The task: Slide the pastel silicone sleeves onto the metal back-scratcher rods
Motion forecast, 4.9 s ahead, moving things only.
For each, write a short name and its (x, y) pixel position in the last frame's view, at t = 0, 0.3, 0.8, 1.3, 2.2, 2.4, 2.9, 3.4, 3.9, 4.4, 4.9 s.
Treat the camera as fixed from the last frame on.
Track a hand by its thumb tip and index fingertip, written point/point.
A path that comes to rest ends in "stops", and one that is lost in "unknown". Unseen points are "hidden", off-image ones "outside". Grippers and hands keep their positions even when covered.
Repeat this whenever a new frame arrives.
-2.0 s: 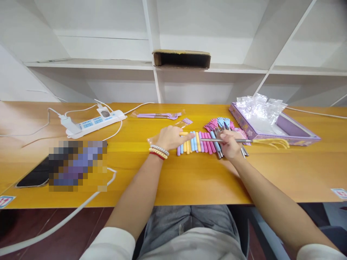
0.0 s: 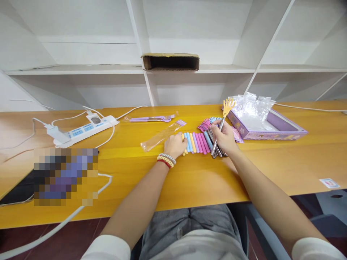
metal back scratcher with yellow claw: (226, 126) (225, 126) (222, 128) (224, 130) (223, 132) stops
clear plastic bag: (162, 136) (162, 136) (162, 136) (162, 136) (162, 136) (162, 136) (165, 133) (166, 130) (185, 106) (174, 111) (185, 136)
small purple label card: (181, 123) (181, 123) (181, 123) (181, 123) (181, 123) (181, 123) (181, 123) (179, 120) (203, 74) (172, 77) (171, 91)
left hand: (185, 138)/(183, 137) (185, 139)/(183, 136) (183, 136)/(182, 134) (182, 136)/(180, 135) (181, 137)/(180, 135) (174, 134)/(175, 132) (161, 136)/(157, 136) (159, 135)/(159, 135) (181, 125)/(178, 126) (183, 124)/(178, 129) (192, 130)/(185, 127)

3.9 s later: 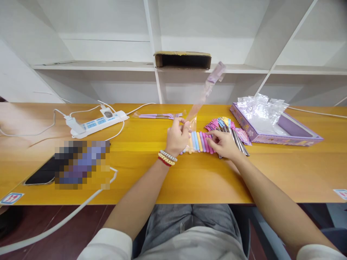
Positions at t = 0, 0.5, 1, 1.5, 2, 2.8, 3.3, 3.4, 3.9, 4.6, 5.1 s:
clear plastic bag: (200, 103) (189, 108) (197, 133) (205, 130) (199, 144) (196, 174) (190, 173) (188, 173) (186, 175) (185, 178) (186, 175)
small purple label card: (216, 73) (184, 75) (182, 89) (181, 101) (179, 114) (204, 137) (205, 140) (204, 140) (203, 141) (201, 142) (204, 144)
left hand: (189, 122)/(186, 123) (192, 122)/(186, 126) (200, 129)/(193, 125) (204, 137)/(202, 125) (193, 125)/(190, 126) (207, 142)/(207, 140) (206, 145)/(207, 140) (205, 145)/(206, 139) (205, 136)/(201, 143) (202, 130)/(194, 144) (208, 138)/(199, 145)
right hand: (209, 139)/(206, 137) (202, 156)/(197, 133) (203, 146)/(203, 141) (210, 140)/(210, 139) (216, 150)/(208, 151) (206, 144)/(205, 134) (211, 136)/(211, 130) (211, 140)/(209, 137) (208, 143)/(205, 143) (207, 143)/(201, 138) (207, 140)/(208, 141)

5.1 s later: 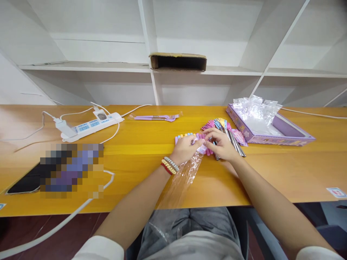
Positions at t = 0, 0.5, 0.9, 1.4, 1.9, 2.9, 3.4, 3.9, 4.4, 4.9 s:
clear plastic bag: (182, 181) (179, 186) (179, 187) (197, 182) (201, 183) (204, 155) (264, 105) (258, 117) (266, 116) hidden
small purple label card: (200, 146) (200, 144) (217, 129) (242, 133) (238, 134) (239, 135) (239, 135) (239, 135) hidden hidden
left hand: (205, 140)/(196, 147) (208, 148)/(200, 149) (205, 146)/(201, 146) (198, 143)/(198, 132) (197, 145)/(202, 139) (185, 124)/(180, 125) (184, 126)/(180, 124) (189, 131)/(187, 128) (186, 132)/(185, 130) (171, 129)/(171, 128)
right hand: (204, 143)/(205, 143) (205, 143)/(205, 145) (222, 127)/(222, 129) (245, 130)/(244, 133) (239, 126)/(238, 126) (203, 154)/(204, 153) (267, 105)/(270, 103) (261, 118)/(267, 115) (229, 111)/(229, 109) (202, 137)/(201, 137)

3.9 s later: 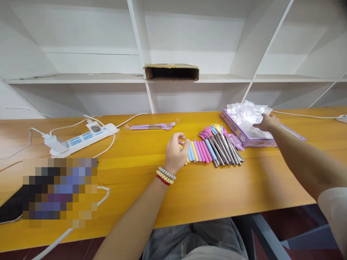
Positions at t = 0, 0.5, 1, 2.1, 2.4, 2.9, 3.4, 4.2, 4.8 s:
clear plastic bag: (252, 121) (259, 121) hidden hidden hidden hidden hidden hidden hidden
clear plastic bag with purple label: (152, 126) (152, 126) (152, 126) (160, 125) (159, 117) (168, 138) (176, 143) (182, 140) (166, 131)
metal back scratcher with purple claw: (155, 126) (155, 126) (155, 126) (158, 125) (156, 119) (168, 134) (175, 140) (178, 137) (167, 134)
purple silicone sleeve: (139, 127) (139, 127) (139, 127) hidden hidden (171, 152) (183, 153) (185, 153) (183, 147)
left hand: (187, 140)/(184, 136) (184, 141)/(183, 139) (168, 138)/(168, 136) (153, 130)/(152, 130) (153, 125)/(153, 124) (171, 134)/(171, 138) (176, 133)/(184, 143) (183, 140)/(181, 140) (179, 135)/(172, 137)
right hand: (254, 122)/(260, 118) (224, 118)/(224, 116) (200, 144)/(199, 144) (195, 149)/(194, 148) (195, 149)/(193, 148) (190, 156)/(190, 159) (183, 165)/(188, 161) (197, 144)/(193, 148) (191, 154)/(190, 152)

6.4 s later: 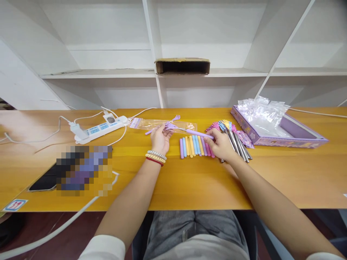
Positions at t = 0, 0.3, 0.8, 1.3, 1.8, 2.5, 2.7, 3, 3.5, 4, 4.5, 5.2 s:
clear plastic bag with purple label: (163, 126) (162, 125) (156, 128) (157, 142) (163, 140) stops
metal back scratcher with purple claw: (185, 131) (188, 131) (194, 129) (208, 124) (205, 136) (210, 137) (213, 141) (217, 143) (215, 145) (215, 144) (220, 143) (222, 144)
purple silicone sleeve: (203, 135) (203, 137) (206, 137) (212, 133) (213, 153) (195, 144) (198, 144) (199, 147) (200, 148) (197, 146) (199, 150) (195, 146)
left hand: (166, 124)/(164, 125) (169, 123)/(165, 126) (150, 125)/(146, 123) (159, 135)/(159, 134) (173, 131)/(171, 134) (200, 146)/(200, 145) (199, 146)/(202, 144) (207, 153)/(204, 147) (209, 152)/(198, 148) (209, 151)/(192, 153) (210, 151)/(204, 144) (208, 151)/(192, 152)
right hand: (205, 138)/(205, 138) (204, 140)/(201, 139) (205, 139)/(202, 137) (207, 132)/(209, 129) (204, 139)/(204, 144) (203, 139)/(202, 139) (198, 143)/(204, 150) (200, 140)/(206, 153) (199, 141)/(208, 153) (200, 140)/(212, 151) (200, 139)/(207, 151) (201, 139)/(211, 150)

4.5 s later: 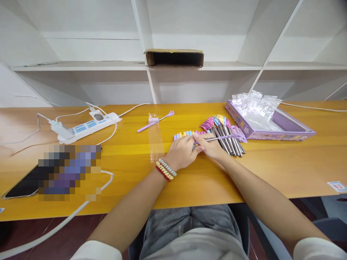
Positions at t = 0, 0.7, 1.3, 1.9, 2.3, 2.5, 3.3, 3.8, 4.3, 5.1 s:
metal back scratcher with purple claw: (214, 139) (216, 140) (221, 143) (224, 147) (227, 147) (228, 152) (220, 118) (214, 118) (206, 124) (198, 139)
purple silicone sleeve: (194, 147) (189, 143) (191, 144) (187, 141) (189, 144) (185, 143) (179, 133) (182, 145) (180, 147) (179, 148)
left hand: (204, 147)/(198, 140) (202, 147)/(186, 149) (203, 149)/(192, 146) (202, 152)/(186, 145) (199, 150)/(186, 149) (196, 150)/(182, 149) (181, 132)/(178, 130) (183, 136)/(181, 136) (183, 135)/(182, 135) (186, 127)/(187, 133)
right hand: (194, 135)/(202, 148) (195, 135)/(205, 147) (193, 139)/(201, 151) (190, 143)/(198, 151) (191, 141)/(200, 153) (191, 144)/(199, 155) (206, 134)/(206, 132) (203, 137)/(201, 136) (198, 134)/(198, 136) (196, 139)/(196, 145)

